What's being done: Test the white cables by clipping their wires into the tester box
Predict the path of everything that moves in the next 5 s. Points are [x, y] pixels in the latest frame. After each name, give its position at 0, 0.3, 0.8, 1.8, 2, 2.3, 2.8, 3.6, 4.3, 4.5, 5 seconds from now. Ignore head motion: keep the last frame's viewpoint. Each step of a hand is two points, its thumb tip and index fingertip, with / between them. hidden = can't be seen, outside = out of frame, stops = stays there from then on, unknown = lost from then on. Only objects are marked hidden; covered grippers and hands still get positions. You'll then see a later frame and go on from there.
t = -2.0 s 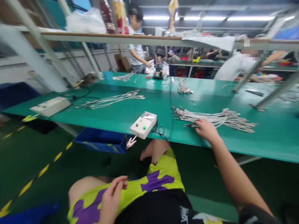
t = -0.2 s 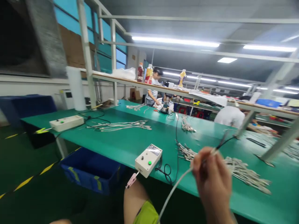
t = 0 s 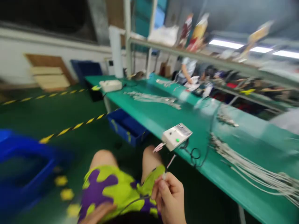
white cable with stripped wires: [139, 198] [127, 210] [136, 177] [119, 188] [119, 190] [118, 191] [120, 185] [124, 178] stops
left hand: [122, 192]/[119, 186] [135, 177]/[141, 172] [146, 167]/[146, 177] [149, 161]/[148, 163] [148, 161]/[148, 163] [151, 163]/[149, 165] [145, 151]/[145, 154] [150, 152]/[150, 153] [151, 153]/[151, 152] [152, 153]/[152, 152] [150, 154]/[149, 157]
right hand: [162, 185]/[158, 188] [140, 187]/[140, 195] [149, 166]/[148, 162] [153, 161]/[154, 159] [152, 162]/[152, 159] [150, 162]/[151, 161] [161, 146]/[156, 153] [161, 146]/[158, 147] [161, 145]/[159, 145] [161, 146]/[158, 145] [160, 152]/[159, 156]

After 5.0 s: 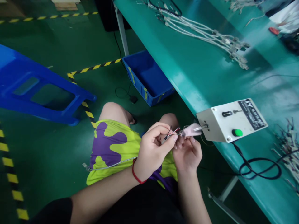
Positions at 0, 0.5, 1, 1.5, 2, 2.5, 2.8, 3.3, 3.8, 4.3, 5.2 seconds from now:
white cable with stripped wires: [130, 160] [129, 165] [117, 180] [113, 175] [121, 160] [129, 153] [130, 151] [130, 153] [128, 157] [125, 163] [128, 156]
left hand: [175, 136]/[172, 141] [174, 144]/[168, 150] [171, 160]/[171, 160] [168, 158]/[168, 159] [170, 137]/[168, 137] [176, 137]/[175, 134] [176, 136]/[174, 137] [177, 137]/[176, 138] [174, 139]/[171, 140] [173, 147]/[170, 149] [175, 135]/[173, 137]
right hand: [190, 136]/[186, 140] [175, 143]/[175, 142] [174, 153]/[174, 152] [177, 158]/[179, 153] [200, 137]/[186, 132] [200, 130]/[192, 126] [200, 130]/[192, 126] [207, 134]/[191, 126] [187, 139]/[180, 141] [177, 141]/[171, 136] [200, 130]/[192, 124]

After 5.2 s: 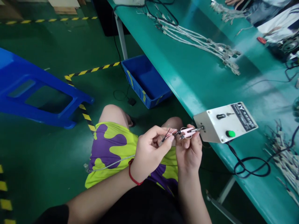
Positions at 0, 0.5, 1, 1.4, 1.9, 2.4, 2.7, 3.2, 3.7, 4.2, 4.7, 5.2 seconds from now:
white cable with stripped wires: [129, 157] [131, 156] [132, 156] [131, 157] [127, 163] [127, 168] [126, 167] [126, 166] [129, 156] [134, 151] stops
left hand: [173, 137]/[172, 138] [175, 138]/[172, 141] [176, 138]/[174, 140] [175, 138]/[172, 141] [171, 145]/[168, 148] [178, 164]/[181, 163] [176, 158]/[177, 159] [171, 149]/[171, 148] [171, 140]/[170, 139] [174, 137]/[173, 137] [174, 138]/[173, 138] [172, 138]/[171, 139]
right hand: [197, 132]/[189, 126] [198, 132]/[189, 126] [199, 132]/[188, 125] [196, 137]/[185, 142] [177, 146]/[173, 143] [179, 150]/[178, 153] [182, 157]/[185, 152] [175, 148]/[176, 147] [198, 132]/[187, 126] [196, 132]/[189, 128] [198, 133]/[186, 126] [190, 138]/[182, 142]

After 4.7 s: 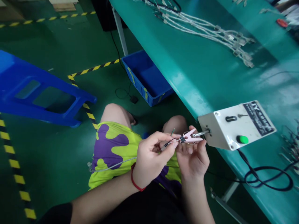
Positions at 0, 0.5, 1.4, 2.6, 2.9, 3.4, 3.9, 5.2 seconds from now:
white cable with stripped wires: [132, 159] [130, 159] [126, 172] [128, 163] [129, 162] stops
left hand: [176, 143]/[175, 144] [173, 143]/[172, 144] [174, 168]/[176, 169] [174, 142]/[173, 142] [176, 144]/[173, 145] [176, 144]/[174, 144] [177, 145]/[175, 145] [177, 144]/[176, 145]
right hand: [203, 138]/[189, 129] [194, 141]/[184, 146] [175, 155]/[175, 155] [204, 139]/[189, 130] [201, 136]/[192, 130] [201, 136]/[191, 131] [203, 138]/[188, 130] [198, 140]/[188, 130]

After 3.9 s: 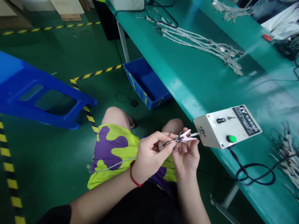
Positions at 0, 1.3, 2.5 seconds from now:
white cable with stripped wires: [131, 159] [132, 158] [123, 175]
left hand: [174, 144]/[172, 144] [174, 143]/[173, 144] [172, 162]/[174, 162]
right hand: [197, 138]/[185, 131] [193, 139]/[184, 131] [174, 159]/[177, 157]

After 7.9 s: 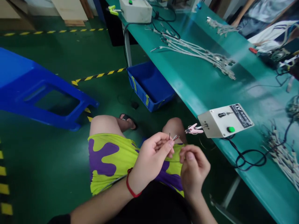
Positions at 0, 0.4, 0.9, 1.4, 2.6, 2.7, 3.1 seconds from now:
white cable with stripped wires: [161, 149] [165, 150] [164, 141] [168, 136] [171, 136] stops
left hand: [176, 140]/[174, 145] [178, 142]/[176, 146] [179, 135]/[176, 138] [181, 129]/[181, 130] [182, 131]/[183, 130] stops

